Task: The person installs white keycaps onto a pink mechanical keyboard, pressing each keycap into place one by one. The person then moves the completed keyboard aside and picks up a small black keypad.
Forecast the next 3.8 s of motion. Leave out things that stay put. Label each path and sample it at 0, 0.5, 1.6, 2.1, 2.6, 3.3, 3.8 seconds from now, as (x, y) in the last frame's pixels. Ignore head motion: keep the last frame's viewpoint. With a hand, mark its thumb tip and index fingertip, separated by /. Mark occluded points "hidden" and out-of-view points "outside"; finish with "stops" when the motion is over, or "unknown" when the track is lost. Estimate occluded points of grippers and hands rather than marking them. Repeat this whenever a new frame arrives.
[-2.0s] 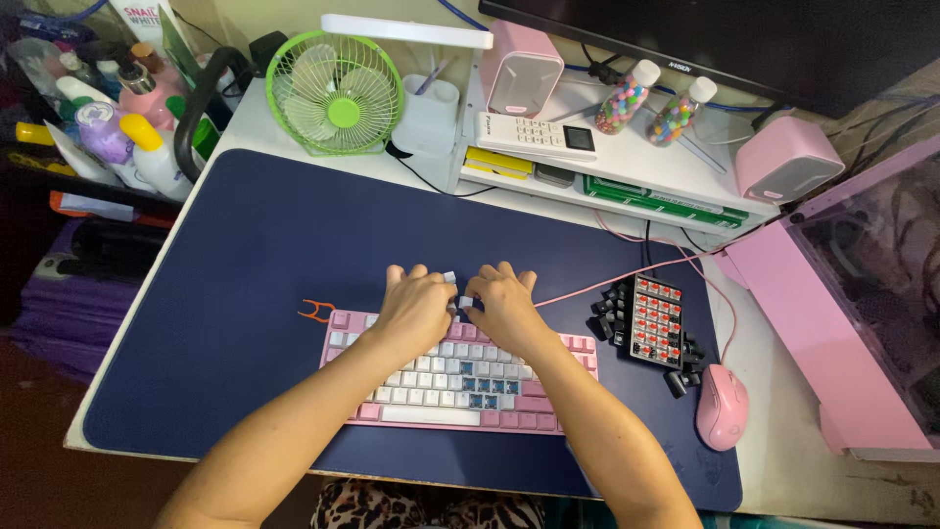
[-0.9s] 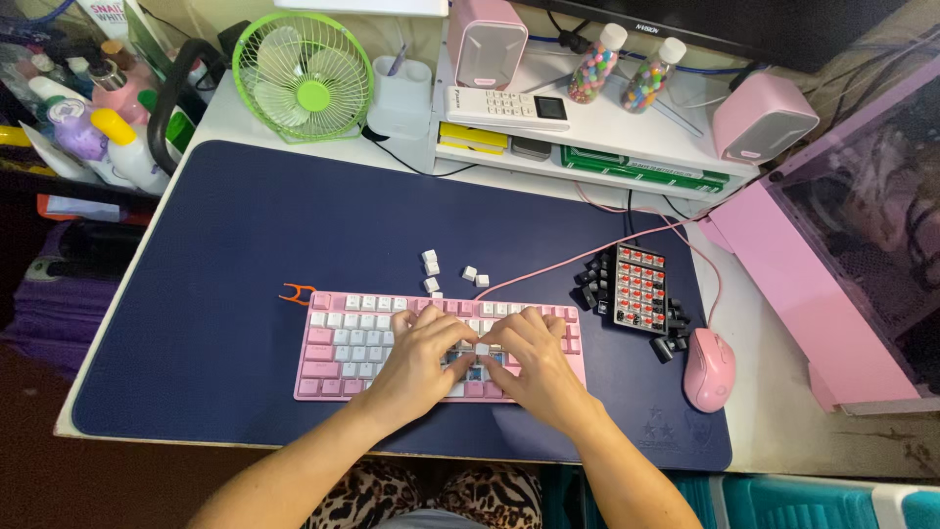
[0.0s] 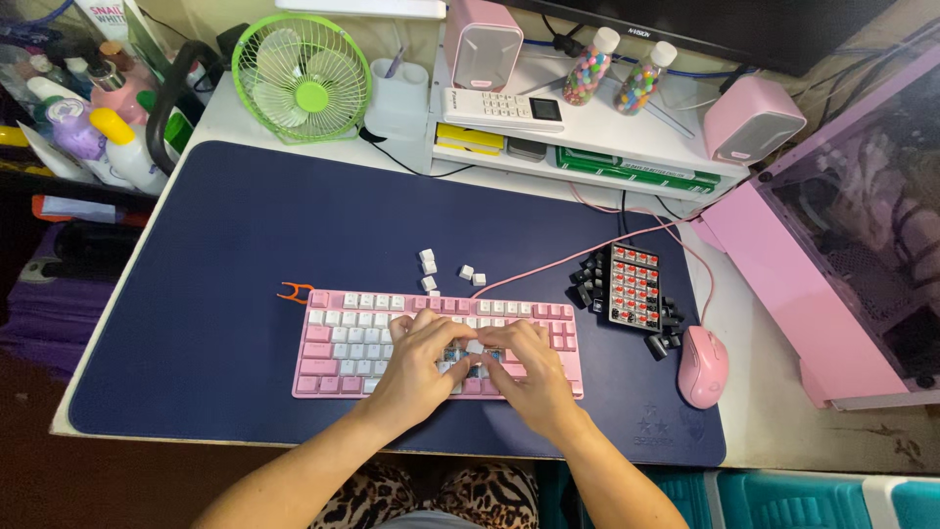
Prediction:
left hand: (479, 366)/(473, 343) (478, 361)/(477, 339) (473, 366)/(471, 362) (474, 366)/(474, 365) (450, 327)/(450, 327) (406, 296)/(409, 288) (411, 296)/(412, 290)
right hand: (485, 363)/(480, 339) (486, 363)/(482, 338) (484, 371)/(484, 366) (495, 367)/(482, 364) (491, 330)/(481, 323) (433, 287)/(429, 276) (438, 286)/(431, 274)

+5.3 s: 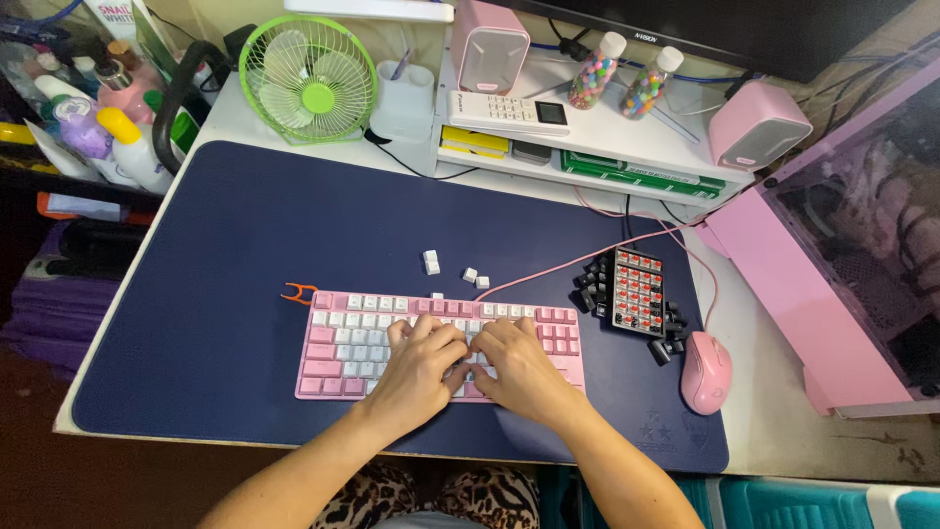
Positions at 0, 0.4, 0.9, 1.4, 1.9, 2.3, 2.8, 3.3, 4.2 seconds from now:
white keycap: (432, 267) (432, 267) (432, 267) (432, 267) (432, 267) (440, 269) (456, 290) hidden hidden
left hand: (466, 372)/(464, 360) (464, 369)/(464, 367) (465, 366)/(463, 367) (461, 354)/(457, 351) (410, 296)/(412, 282) (415, 300)/(418, 287) (442, 313)/(442, 291) (443, 340)/(446, 333) (435, 360)/(443, 360)
right hand: (476, 373)/(475, 354) (476, 370)/(474, 354) (479, 364)/(477, 361) (480, 343)/(476, 341) (427, 274)/(444, 267) (437, 280)/(445, 268) (454, 306)/(457, 285) (463, 368)/(461, 348) (457, 370)/(453, 354)

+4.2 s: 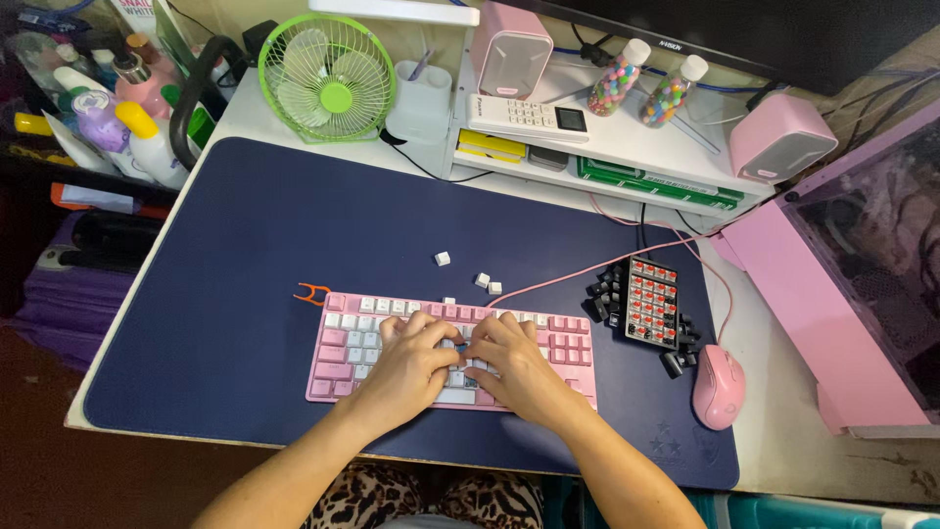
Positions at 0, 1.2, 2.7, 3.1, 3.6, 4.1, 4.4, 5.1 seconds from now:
white keycap: (442, 259) (442, 259) (475, 339) (467, 345) hidden hidden hidden (460, 350)
left hand: (447, 368)/(455, 368) (438, 355)/(451, 356) (450, 345)/(454, 336) (451, 358)/(455, 344) (457, 356)/(457, 351) (457, 358)/(457, 353) (444, 359)/(455, 354) (462, 298)/(472, 294)
right hand: (469, 378)/(465, 363) (480, 360)/(474, 358) (474, 354)/(475, 330) (467, 359)/(466, 338) (470, 358)/(462, 343) (468, 360)/(467, 356) (483, 364)/(469, 358) (484, 303)/(480, 306)

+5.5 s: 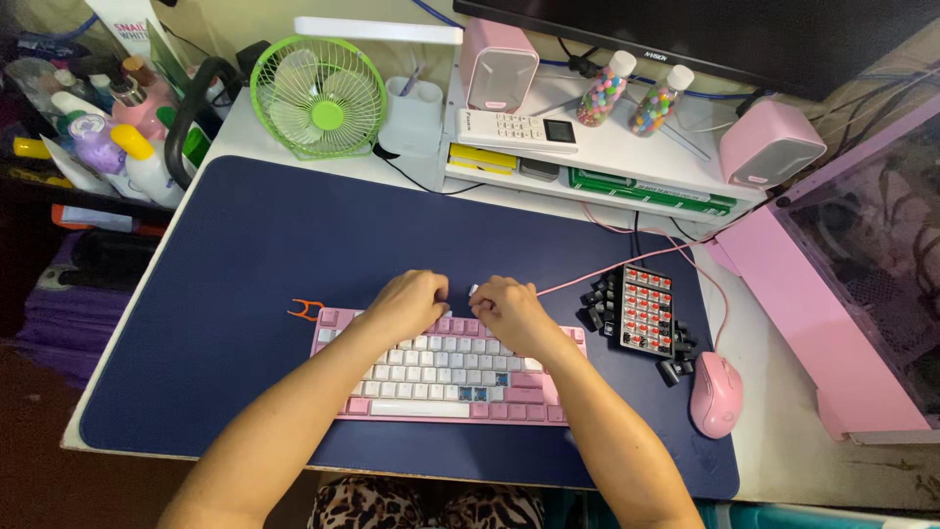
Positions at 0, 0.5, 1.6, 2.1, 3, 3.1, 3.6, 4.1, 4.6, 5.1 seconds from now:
left hand: (444, 308)/(440, 300) (443, 291)/(447, 284) (431, 291)/(445, 279) (443, 298)/(451, 283) (462, 402)/(460, 393) (464, 401)/(461, 397) (457, 400)/(459, 398) (453, 398)/(460, 394) (451, 399)/(454, 402) (450, 382)/(460, 382)
right hand: (478, 312)/(475, 309) (472, 302)/(460, 295) (460, 302)/(457, 288) (468, 306)/(466, 293) (474, 406)/(474, 388) (474, 406)/(473, 390) (478, 397)/(474, 389) (472, 397)/(475, 395) (476, 401)/(477, 396) (484, 380)/(479, 378)

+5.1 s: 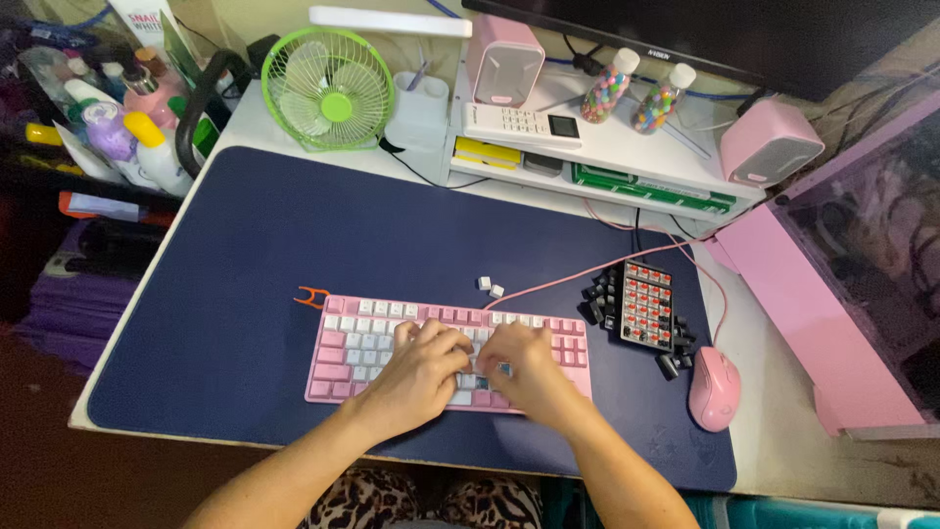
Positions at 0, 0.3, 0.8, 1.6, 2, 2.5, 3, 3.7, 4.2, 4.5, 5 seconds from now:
white keycap: (485, 282) (485, 282) (484, 285) (495, 307) (492, 342) (491, 378) (488, 384) (484, 387) hidden hidden hidden
left hand: (454, 373)/(464, 373) (468, 329)/(470, 314) (457, 297)/(467, 292) (463, 319)/(479, 301) (483, 346)/(489, 330) (473, 386)/(483, 372) (475, 393)/(480, 382) (477, 396)/(477, 384) (477, 391)/(479, 388) (476, 394)/(477, 391) (470, 380)/(477, 379)
right hand: (487, 372)/(483, 369) (508, 313)/(504, 316) (496, 297)/(495, 283) (499, 323)/(498, 304) (497, 362)/(495, 336) (495, 394)/(493, 371) (492, 401)/(491, 378) (493, 401)/(487, 382) (492, 392)/(486, 383) (490, 392)/(491, 387) (505, 371)/(504, 362)

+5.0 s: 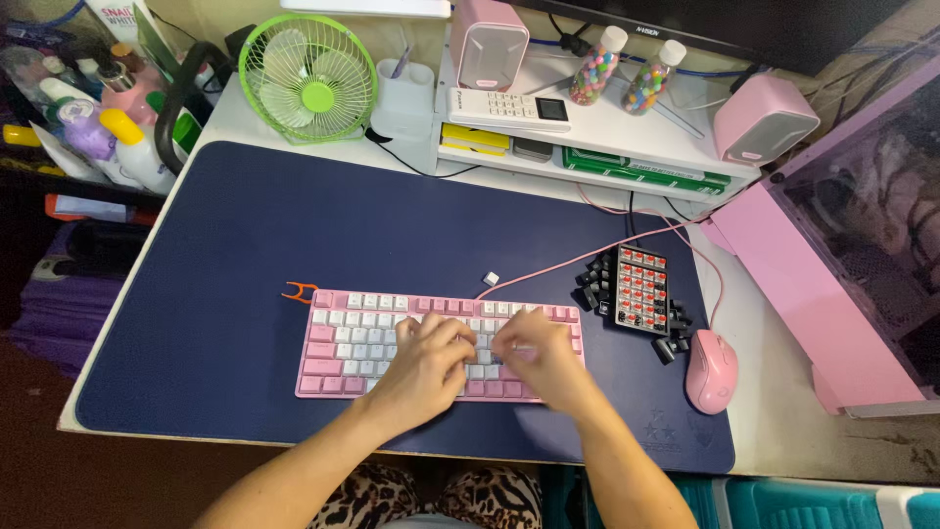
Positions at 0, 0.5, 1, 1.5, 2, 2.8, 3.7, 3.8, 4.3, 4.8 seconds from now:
white keycap: (491, 278) (487, 274) (489, 267) (490, 267) (502, 343) (494, 349) hidden hidden hidden hidden
left hand: (462, 366)/(469, 365) (456, 338)/(464, 330) (455, 327)/(462, 323) (461, 325)/(463, 315) (475, 346)/(487, 346) (473, 363)/(488, 361) (473, 361)/(483, 362) (475, 361)/(484, 362) (473, 363)/(482, 365) (496, 409)/(501, 356)
right hand: (498, 356)/(496, 347) (496, 280)/(493, 266) (497, 261)/(491, 251) (490, 279)/(496, 268) (505, 363)/(509, 345) (502, 360)/(499, 351) (499, 358)/(498, 354) (499, 359)/(499, 354) (501, 358)/(501, 358) (548, 332)/(544, 324)

